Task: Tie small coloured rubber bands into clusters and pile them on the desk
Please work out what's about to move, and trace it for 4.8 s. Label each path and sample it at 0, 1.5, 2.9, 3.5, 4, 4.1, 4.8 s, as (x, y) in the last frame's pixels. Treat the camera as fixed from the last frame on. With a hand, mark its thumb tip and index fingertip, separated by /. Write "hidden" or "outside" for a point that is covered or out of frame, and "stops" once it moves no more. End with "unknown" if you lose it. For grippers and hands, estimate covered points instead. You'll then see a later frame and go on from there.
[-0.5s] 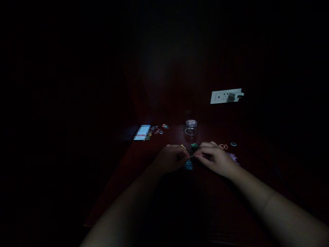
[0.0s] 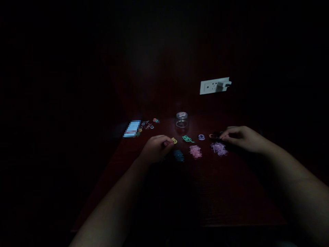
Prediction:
light blue rubber band: (152, 127) (152, 127) (151, 127) (183, 131) (185, 140) (185, 141) (184, 143)
left hand: (173, 144)/(173, 145) (149, 139)/(150, 135) (151, 131)/(154, 128) (180, 134)/(179, 132) (183, 142)/(182, 141) (184, 144)/(184, 141) (182, 144)/(183, 144)
right hand: (221, 138)/(220, 140) (229, 122)/(231, 130) (230, 131)/(227, 135) (200, 128)/(193, 124) (187, 141)/(185, 144) (187, 142)/(186, 144) (186, 145)/(185, 145)

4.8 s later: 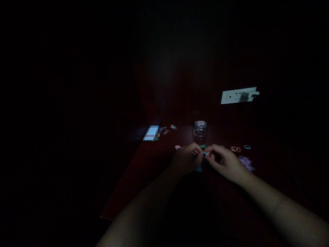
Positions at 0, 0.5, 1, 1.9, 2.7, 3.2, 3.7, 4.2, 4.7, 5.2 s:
light blue rubber band: (205, 154) (206, 153) (209, 154) (206, 155) (207, 154) (206, 154) (206, 155) (218, 146) (249, 146) (251, 147)
left hand: (201, 154)/(202, 154) (202, 155)/(202, 155) (205, 160)/(208, 153) (205, 157)/(206, 154) (204, 156)/(204, 154) (204, 155)/(204, 155) (203, 154)/(202, 153) (200, 153)/(199, 154) (198, 152)/(198, 152) (192, 148)/(193, 149)
right hand: (206, 156)/(204, 156) (206, 155)/(205, 156) (208, 154)/(209, 154) (206, 155)/(207, 156) (208, 152)/(207, 155) (206, 155)/(205, 156) (207, 152)/(208, 156) (221, 143)/(221, 146) (250, 145)/(250, 147) (248, 145)/(247, 146)

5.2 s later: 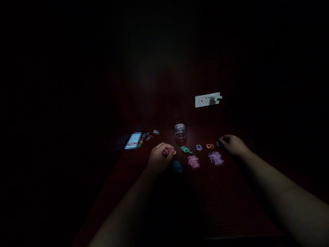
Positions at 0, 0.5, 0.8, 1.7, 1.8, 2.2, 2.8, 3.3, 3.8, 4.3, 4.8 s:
light blue rubber band: (144, 135) (144, 135) (144, 135) (152, 136) (154, 136) (158, 137) (178, 154) (179, 154) (181, 155) (181, 158) (181, 158)
left hand: (173, 151)/(173, 151) (136, 141)/(139, 139) (139, 141)/(141, 138) (145, 136)/(144, 136) unknown
right hand: (220, 141)/(219, 142) (217, 144)/(219, 145) (218, 143)/(219, 145) (220, 144)/(220, 146) (220, 144)/(221, 145) (224, 139)/(220, 139) (179, 156)/(174, 151) (182, 154)/(181, 155) (182, 156)/(184, 158) (182, 158)/(184, 160) (183, 160)/(183, 161)

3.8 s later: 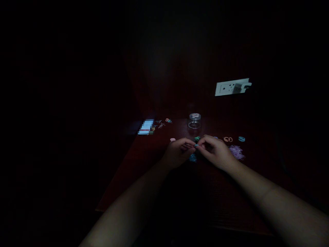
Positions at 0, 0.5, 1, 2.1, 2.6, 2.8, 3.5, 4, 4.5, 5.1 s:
light blue rubber band: (196, 145) (195, 148) (195, 148) (196, 151) (195, 151) (196, 152) (197, 151) (197, 150) (195, 148) (194, 146)
left hand: (195, 150)/(196, 146) (196, 152)/(194, 149) (195, 151)/(191, 150) (197, 153)/(193, 152) (197, 154)/(192, 152) (197, 153)/(193, 154) (197, 154)/(194, 153) (196, 153)/(196, 151) (195, 150)/(195, 148) (192, 147)/(193, 145)

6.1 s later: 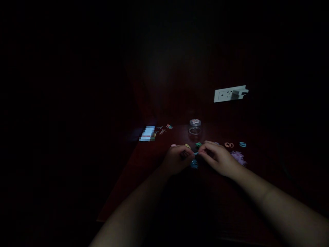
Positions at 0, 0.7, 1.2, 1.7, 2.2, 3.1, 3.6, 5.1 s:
light blue rubber band: (196, 154) (245, 142) (244, 142) (241, 143) stops
green rubber band: hidden (155, 139) (155, 139) (155, 139) (155, 139) (158, 139) (191, 147) (194, 151)
left hand: (194, 156)/(193, 157) (188, 152)/(188, 154) (187, 152)/(186, 153) (160, 142)/(160, 136) (160, 146)/(158, 141) (160, 144)/(160, 144) (186, 144)/(187, 143) (196, 153)/(199, 151)
right hand: (200, 152)/(201, 155) (245, 141)/(245, 143) (241, 142)/(243, 144) (246, 139)/(244, 141) (243, 140)/(242, 141) (243, 139)/(242, 140) (200, 149)/(197, 145) (197, 152)/(203, 157)

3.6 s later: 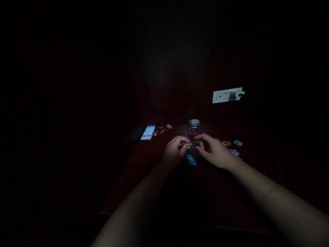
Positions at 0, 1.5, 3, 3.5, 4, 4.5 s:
green rubber band: (191, 143) (193, 147) (196, 148) stops
left hand: (186, 143)/(187, 142) (195, 152)/(198, 150) (194, 153)/(192, 154) (193, 152)/(191, 153) (194, 152)/(193, 153) (192, 151)/(193, 149)
right hand: (199, 147)/(196, 143) (196, 150)/(202, 155) (199, 148)/(199, 152) stops

